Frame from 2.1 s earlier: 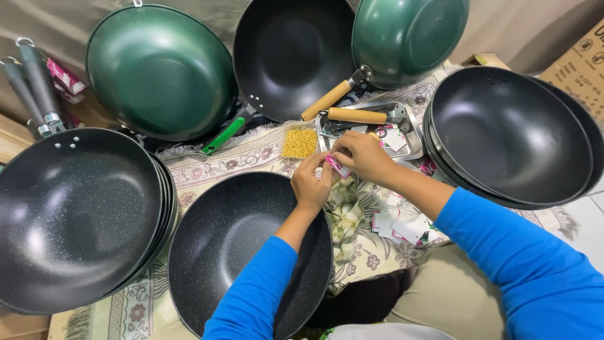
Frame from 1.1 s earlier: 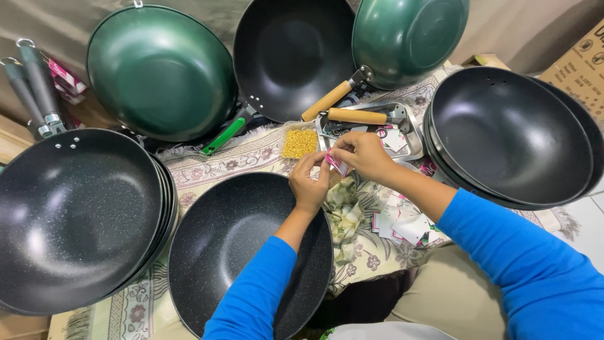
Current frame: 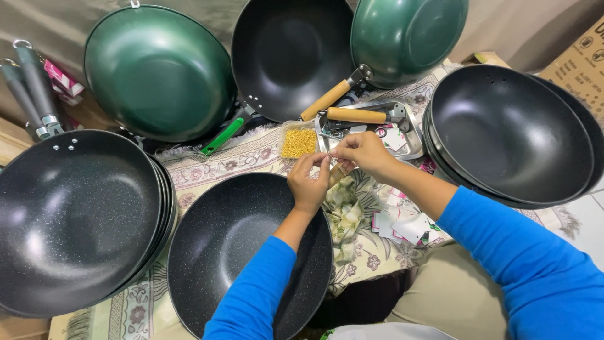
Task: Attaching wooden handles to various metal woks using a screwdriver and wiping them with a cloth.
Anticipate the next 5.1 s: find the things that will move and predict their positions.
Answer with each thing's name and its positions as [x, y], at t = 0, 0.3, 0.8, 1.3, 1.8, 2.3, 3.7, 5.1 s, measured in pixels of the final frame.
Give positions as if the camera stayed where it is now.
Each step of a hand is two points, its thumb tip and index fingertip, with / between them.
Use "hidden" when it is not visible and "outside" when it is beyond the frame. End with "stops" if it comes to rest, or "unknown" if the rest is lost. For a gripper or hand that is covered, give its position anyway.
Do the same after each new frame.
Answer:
pink and white paper hang tag with string: [335, 164] [333, 171] [334, 169] [330, 152] [333, 159] [339, 155] [384, 137] hidden
black speckled wok with wooden handle: [250, 257] [250, 257] [250, 257] [250, 257] [250, 257] [250, 257] [249, 252] [246, 286]
left hand: [329, 156]/[328, 158] [326, 160]/[324, 163] [319, 159]/[317, 164] [317, 158]/[313, 162] [319, 158]/[317, 162] [329, 155]/[326, 158] [356, 172]/[338, 163] [351, 155]/[342, 133]
right hand: [335, 153]/[336, 155] [334, 162]/[335, 160] [349, 157]/[345, 154] [354, 149]/[351, 146] [352, 148]/[349, 142] [352, 153]/[349, 147] [401, 129]/[399, 125] [354, 137]/[352, 135]

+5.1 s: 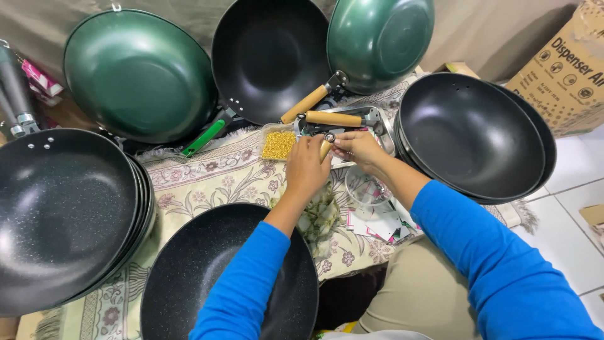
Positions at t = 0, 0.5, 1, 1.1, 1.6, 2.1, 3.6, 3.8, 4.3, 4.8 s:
left hand: [331, 158]/[322, 137] [330, 147]/[329, 143] [330, 146]/[330, 143] [330, 144]/[330, 142] [333, 138]/[330, 138] [331, 134]/[330, 135] [326, 136]/[327, 135] stops
right hand: [335, 141]/[332, 140] [334, 140]/[332, 138] [334, 141]/[333, 139] [334, 141]/[333, 140] [336, 142]/[334, 140] [346, 147]/[346, 144] [332, 137]/[334, 127] stops

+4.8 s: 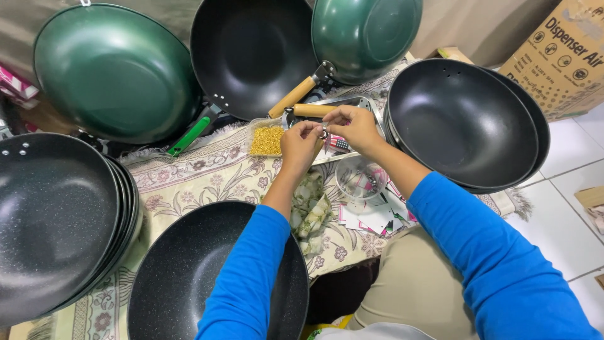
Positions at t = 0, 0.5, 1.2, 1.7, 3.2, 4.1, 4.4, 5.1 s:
left hand: [320, 131]/[322, 128] [322, 131]/[322, 128] [325, 133]/[324, 130] [327, 131]/[325, 130] [326, 131]/[325, 130] [324, 131]/[323, 131] [325, 132]/[324, 132] [311, 142]/[305, 125]
right hand: [328, 131]/[326, 120] [333, 131]/[325, 122] [331, 131]/[327, 117] [332, 130]/[335, 113] [331, 132]/[331, 130] stops

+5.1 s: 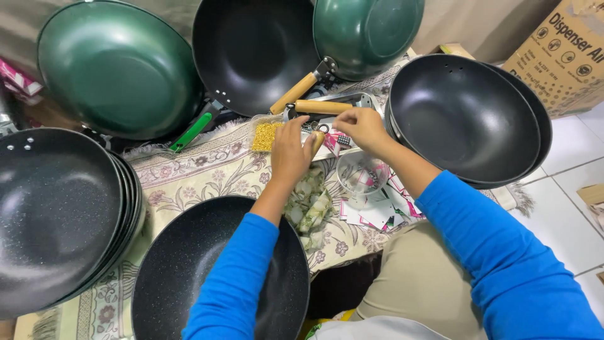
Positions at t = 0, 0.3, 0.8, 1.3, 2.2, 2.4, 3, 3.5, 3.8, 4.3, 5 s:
black speckled wok with wooden handle: [220, 280] [222, 283] [230, 289] stops
crumpled pale green patterned cloth: [309, 202] [309, 202] [304, 209] [302, 131] [285, 155] [284, 155] [286, 152] [284, 159] [289, 141] [285, 157] [287, 153]
left hand: [313, 135]/[307, 118] [303, 194]/[288, 171] [284, 192]/[272, 188] [285, 192]/[276, 187] [278, 193]/[273, 198] [281, 197]/[273, 194] [283, 198]/[273, 194] [282, 199]/[275, 202] [283, 198]/[274, 194] [283, 199]/[274, 202] [285, 197]/[274, 195]
right hand: [336, 127]/[336, 124] [319, 202]/[314, 188] [314, 210]/[308, 200] [316, 120]/[316, 115] [267, 186]/[261, 174] [278, 172]/[272, 163] [280, 170]/[275, 159] [269, 188]/[265, 175] [284, 160]/[277, 149] [267, 189]/[267, 175] [280, 179]/[276, 161]

